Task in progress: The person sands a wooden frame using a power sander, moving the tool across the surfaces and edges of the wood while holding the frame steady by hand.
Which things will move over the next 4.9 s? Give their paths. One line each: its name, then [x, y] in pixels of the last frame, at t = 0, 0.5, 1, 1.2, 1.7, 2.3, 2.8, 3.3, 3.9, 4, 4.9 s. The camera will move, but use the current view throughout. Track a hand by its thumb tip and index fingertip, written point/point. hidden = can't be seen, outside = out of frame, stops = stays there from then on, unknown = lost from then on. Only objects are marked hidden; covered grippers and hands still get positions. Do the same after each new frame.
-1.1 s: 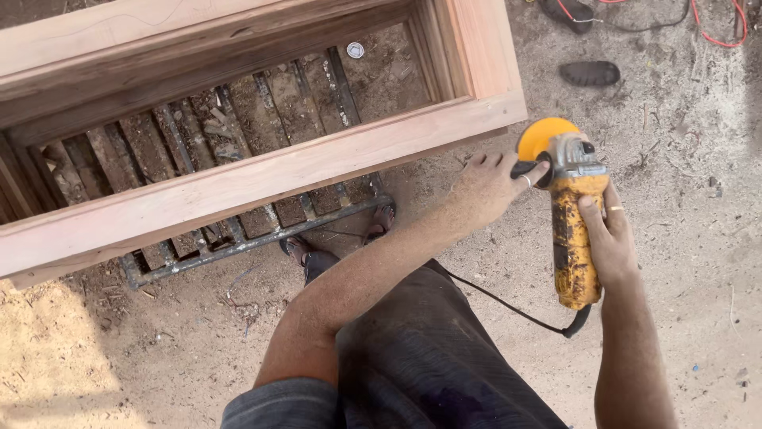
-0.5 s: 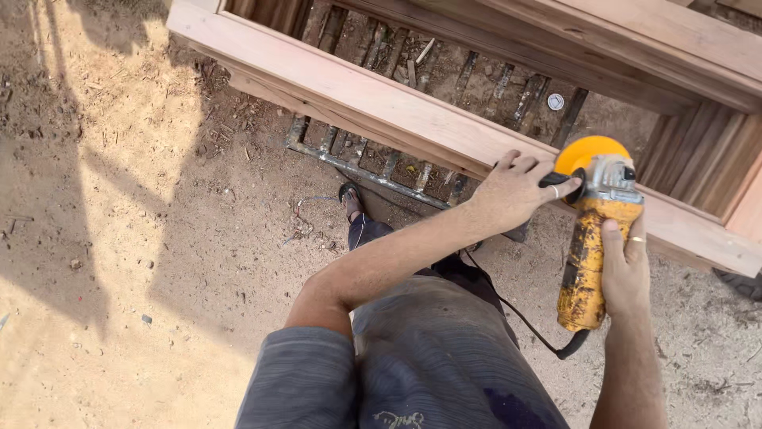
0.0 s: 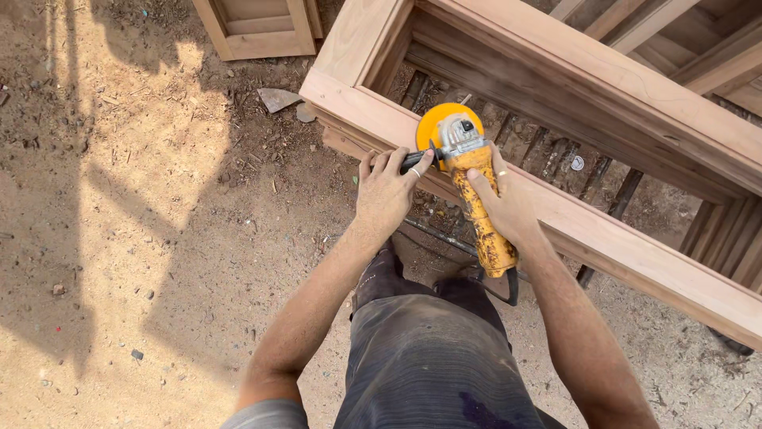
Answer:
yellow power sander: [472, 181] [362, 115] [457, 69] [486, 67] [585, 114] [693, 165] outside outside [743, 222] [726, 214] [619, 146]
left hand: [409, 183]/[430, 149] [304, 135]/[311, 101] [400, 46]/[420, 20] [428, 37]/[452, 11] [530, 75]/[567, 55] [630, 122]/[672, 109] [730, 189]/outside outside [697, 166]/[735, 166] [679, 157]/[720, 156] [567, 102]/[604, 91]
right hand: [470, 169]/[492, 137] [354, 109]/[374, 73] [458, 34]/[477, 42] [494, 29]/[500, 47] [607, 86]/[626, 84] [722, 149]/[733, 144] outside outside outside outside [642, 127]/[661, 123]

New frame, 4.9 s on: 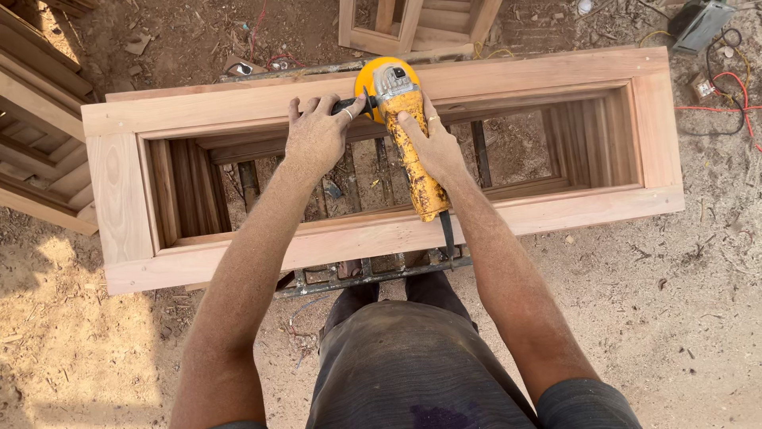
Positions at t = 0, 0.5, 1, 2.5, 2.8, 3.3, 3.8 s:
yellow power sander: [406, 135] [303, 144] [337, 139] [572, 146] [443, 123] [383, 123] [585, 135]
left hand: [341, 126]/[363, 98] [236, 151]/[245, 120] [267, 149]/[283, 116] [533, 118]/[555, 97] [381, 120]/[401, 92] [326, 126]/[330, 107] [532, 107]/[557, 86]
right hand: [402, 116]/[428, 93] [286, 128]/[312, 95] [323, 125]/[347, 94] [582, 119]/[584, 108] [441, 103]/[464, 79] [380, 111]/[398, 79] [598, 112]/[614, 99]

